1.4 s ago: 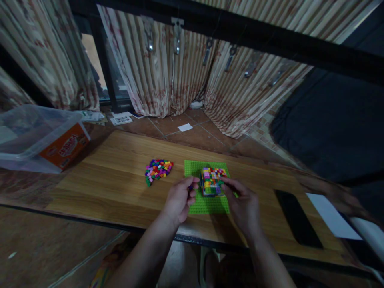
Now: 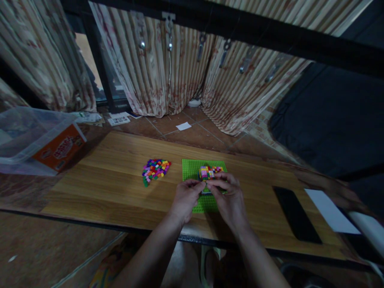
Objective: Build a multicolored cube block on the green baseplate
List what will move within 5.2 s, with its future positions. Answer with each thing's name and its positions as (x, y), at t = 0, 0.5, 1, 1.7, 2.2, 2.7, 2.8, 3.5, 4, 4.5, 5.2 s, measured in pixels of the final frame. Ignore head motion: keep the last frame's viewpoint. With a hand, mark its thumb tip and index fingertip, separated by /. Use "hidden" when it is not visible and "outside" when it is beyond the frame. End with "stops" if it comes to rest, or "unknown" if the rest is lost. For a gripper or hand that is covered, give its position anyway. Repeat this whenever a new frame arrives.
handful of small multicolored bricks: hidden hidden (188, 187) (192, 190) (190, 191) (192, 195) (192, 195) (192, 193) (192, 194) (190, 193) (188, 192)
left hand: (207, 182)/(201, 187) (209, 182)/(203, 186) (182, 166)/(197, 170) (185, 167)/(204, 171) (195, 181)/(197, 182) (200, 183)/(202, 184) (201, 184)/(202, 184) (191, 177)/(200, 182) (185, 170)/(202, 176) (190, 173)/(202, 178) (194, 180)/(197, 179)
right hand: (210, 184)/(206, 182) (210, 186)/(205, 183) (212, 187)/(207, 180) (207, 185)/(203, 182) (216, 184)/(214, 182) (212, 182)/(211, 181) (212, 182)/(212, 181) (213, 182)/(213, 181) (200, 191)/(196, 185) (221, 180)/(218, 180) (223, 182)/(220, 179)

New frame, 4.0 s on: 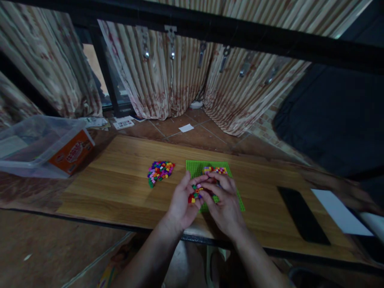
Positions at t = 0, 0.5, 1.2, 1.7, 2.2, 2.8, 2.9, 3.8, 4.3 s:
handful of small multicolored bricks: (196, 194) (194, 194) (192, 192) (195, 194) (197, 194) (196, 194) (196, 194) (194, 191) (189, 183)
left hand: (189, 171)/(205, 176) (194, 174)/(205, 179) (198, 181)/(200, 180) (201, 183)/(204, 183) (202, 183)/(205, 184) (202, 183)/(205, 184) (202, 183)/(205, 184) (199, 183)/(203, 180) (192, 176)/(198, 173)
right hand: (203, 191)/(200, 186) (224, 181)/(221, 181) (226, 183)/(223, 180) (222, 184)/(219, 184) (219, 183)/(216, 183) (221, 183)/(218, 180) (222, 182)/(220, 179) (254, 176)/(247, 176) (285, 208)/(308, 211)

